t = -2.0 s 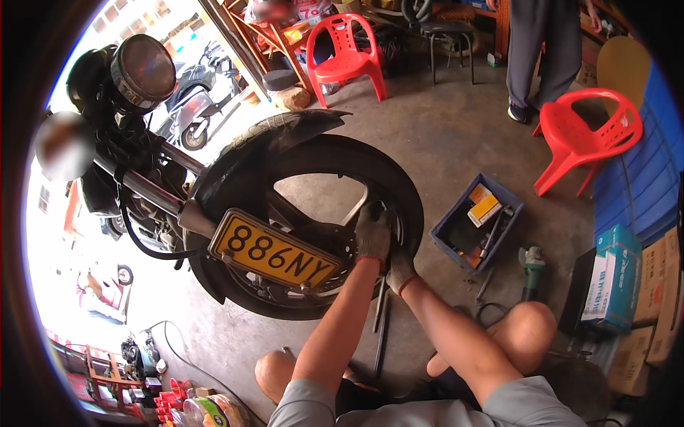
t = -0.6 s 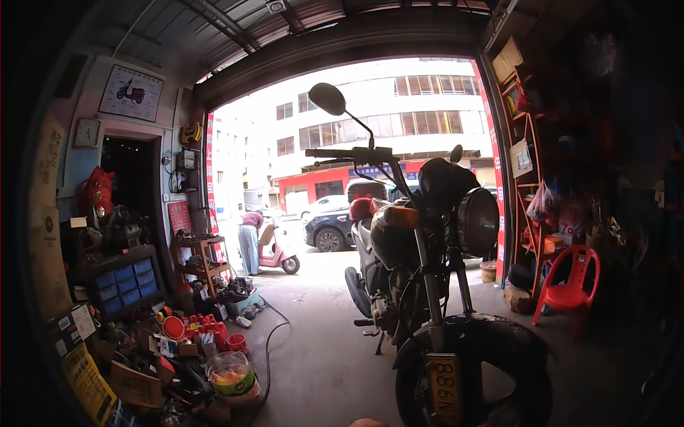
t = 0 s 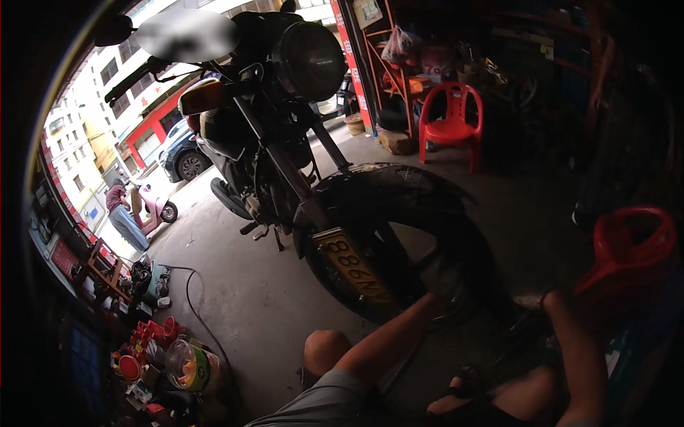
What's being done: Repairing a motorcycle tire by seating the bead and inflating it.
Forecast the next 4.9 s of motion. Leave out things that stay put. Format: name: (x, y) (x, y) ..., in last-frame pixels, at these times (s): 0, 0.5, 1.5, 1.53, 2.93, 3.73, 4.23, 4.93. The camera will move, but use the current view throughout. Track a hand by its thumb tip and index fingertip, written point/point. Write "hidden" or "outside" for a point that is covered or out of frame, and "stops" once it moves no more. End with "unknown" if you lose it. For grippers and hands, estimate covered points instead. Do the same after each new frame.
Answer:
metal tire lever: (513, 306) (525, 285) (455, 342) (450, 338) (504, 324) (436, 334) (420, 326) (472, 362)
left hand: (460, 269)/(462, 260) (465, 246)/(464, 242) (437, 226)/(450, 228) (436, 226)/(449, 227) (420, 228)/(437, 223) (435, 221)/(447, 225) (420, 215)/(433, 213) (425, 213)/(434, 214)
right hand: (512, 291)/(510, 293) (515, 275)/(509, 268) (456, 311)/(455, 314) (452, 311)/(448, 314) (487, 314)/(489, 325) (444, 310)/(436, 319) (449, 304)/(440, 310) (468, 317)/(470, 330)

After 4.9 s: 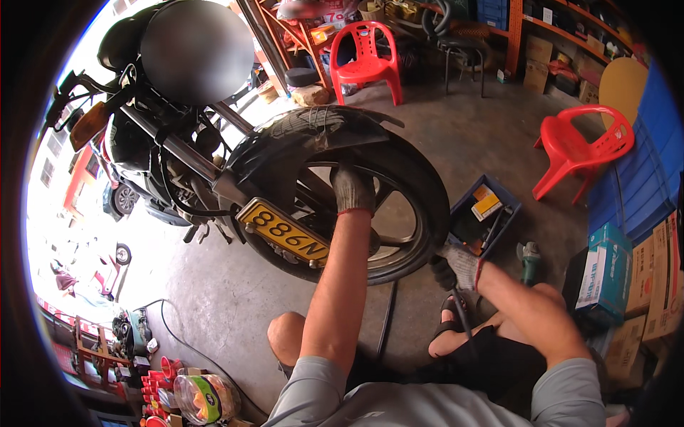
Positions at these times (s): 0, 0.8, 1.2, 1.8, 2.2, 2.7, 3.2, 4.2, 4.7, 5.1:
metal tire lever: (454, 294) (473, 227) (450, 279) (386, 275) (407, 305) (475, 282) (470, 226) (390, 291) (438, 296) (470, 246)
motorcycle front wheel with black tire: (340, 203) (341, 205) (342, 203) (347, 200) (342, 204) (344, 204) (344, 206) (338, 206) (333, 217) (333, 219)
left hand: (349, 150)/(360, 149) (420, 191)/(419, 185) (404, 171)/(401, 170) (366, 156)/(376, 158) (369, 154)/(379, 156) (369, 156)/(374, 154) (419, 185)/(405, 173) (384, 162)/(378, 163) (390, 155)/(368, 152) (373, 163)/(362, 160)
right hand: (432, 247)/(440, 260) (456, 236)/(461, 233) (432, 245)/(430, 256) (404, 249)/(395, 261) (417, 258)/(413, 275) (451, 249)/(456, 268) (474, 235)/(472, 230) (405, 248)/(399, 258) (434, 252)/(435, 272) (468, 244)/(465, 248)

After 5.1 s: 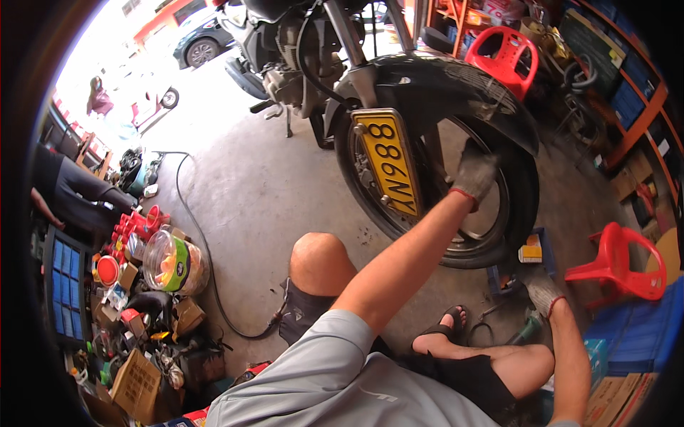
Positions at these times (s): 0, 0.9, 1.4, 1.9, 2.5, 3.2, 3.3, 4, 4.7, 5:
metal tire lever: (518, 275) (461, 285) hidden hidden (429, 271) (434, 257) (435, 255) (487, 314) hidden hidden
motorcycle front wheel with black tire: (434, 174) (445, 173) (438, 171) (433, 174) (447, 176) (451, 168) (451, 168) (446, 169) (430, 171) (433, 172)
left hand: (503, 154)/(490, 145) (517, 178)/(515, 175) (511, 159)/(510, 159) (509, 151)/(510, 154) (500, 145)/(505, 163) (503, 143)/(508, 155) (504, 143)/(508, 154) (493, 150)/(500, 158) (517, 210)/(506, 176) (515, 210)/(505, 177)
right hand: (519, 273)/(512, 274) (475, 254)/(469, 260) (464, 238)/(450, 225) (468, 238)/(454, 232) (441, 256)/(430, 255) (447, 240)/(438, 231) (447, 239)/(438, 229) (496, 286)/(491, 302) (520, 290)/(515, 299) (521, 287)/(514, 293)

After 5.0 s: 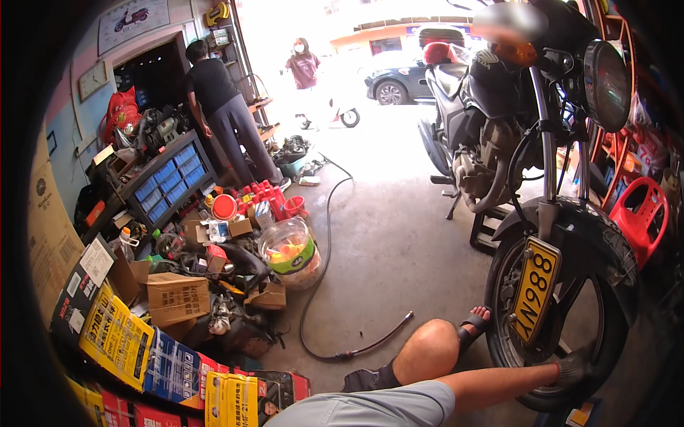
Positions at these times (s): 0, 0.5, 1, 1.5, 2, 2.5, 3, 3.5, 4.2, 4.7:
metal tire lever: hidden hidden hidden hidden outside (494, 397) (508, 388) (518, 375) (517, 426) outside
motorcycle front wheel with black tire: (556, 312) (555, 314) (555, 315) (556, 316) (563, 315) (572, 325) (575, 328) (577, 329) stops
left hand: (596, 368)/(603, 337) (598, 369)/(604, 338) (596, 370)/(603, 338) (598, 369)/(604, 339) (596, 369)/(599, 356) (598, 366)/(602, 356) (596, 364)/(600, 353) (610, 338)/(608, 332) (608, 338)/(609, 329) (584, 364)/(585, 345)
right hand: outside outside outside outside (537, 420)/(525, 421) (522, 394)/(513, 388) (524, 380)/(521, 358) (534, 376)/(525, 373) (535, 414)/outside outside

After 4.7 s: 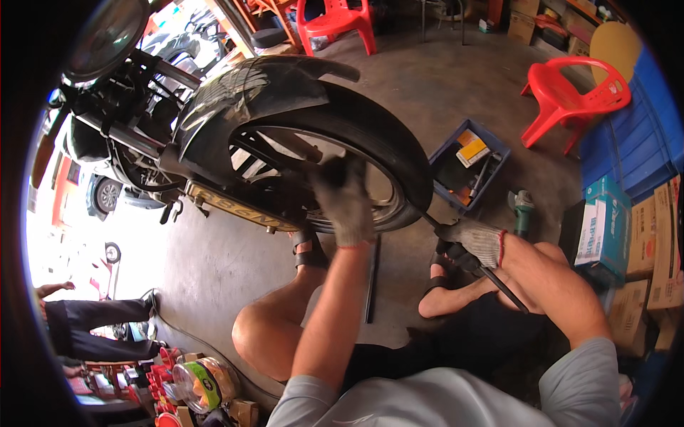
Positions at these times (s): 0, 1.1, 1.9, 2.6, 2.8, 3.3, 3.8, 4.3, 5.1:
metal tire lever: (470, 259) (461, 235) (371, 227) (368, 241) (375, 264) (423, 265) (484, 239) (474, 239) hidden
left hand: (368, 161)/(346, 150) (371, 127)/(374, 124) (368, 123)/(368, 122) (370, 123)/(368, 118) (370, 121)/(366, 117) (371, 118)/(364, 113) (391, 150)/(383, 139) (400, 146)/(397, 141) (383, 128)/(380, 125)
right hand: (440, 230)/(444, 250) (425, 204)/(432, 227) (371, 211)/(342, 205) (384, 215)/(369, 227) (392, 219)/(386, 241) (414, 216)/(425, 243) (435, 213)/(448, 235) (432, 214)/(439, 236) (370, 204)/(352, 199)

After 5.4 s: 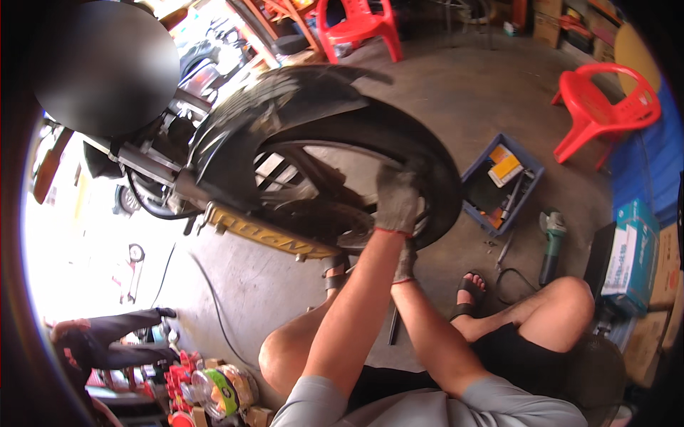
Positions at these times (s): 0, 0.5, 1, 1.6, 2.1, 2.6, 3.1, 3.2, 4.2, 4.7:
metal tire lever: hidden (362, 276) (412, 279) (472, 301) (516, 247) (519, 239) (427, 270) (408, 264) (391, 249) (387, 249)
motorcycle front wheel with black tire: (342, 179) (325, 187) (332, 187) (346, 181) (350, 188) (348, 188) (348, 186) stops
left hand: (421, 162)/(418, 158) (418, 159)/(417, 153) (413, 152)/(416, 157) (414, 153)/(406, 144) (407, 167)/(402, 157) (427, 172)/(414, 158) (389, 138)/(384, 132) (380, 130)/(377, 128) (377, 134)/(379, 134) (376, 138)/(378, 137)
right hand: (406, 229)/(392, 220) (397, 255)/(379, 247) (410, 275)/(393, 275) (465, 273)/(476, 303) (516, 257)/(511, 253) (520, 254)/(520, 248) (422, 266)/(412, 276) (410, 254)/(397, 263) (398, 240)/(388, 246) (399, 235)/(393, 237)

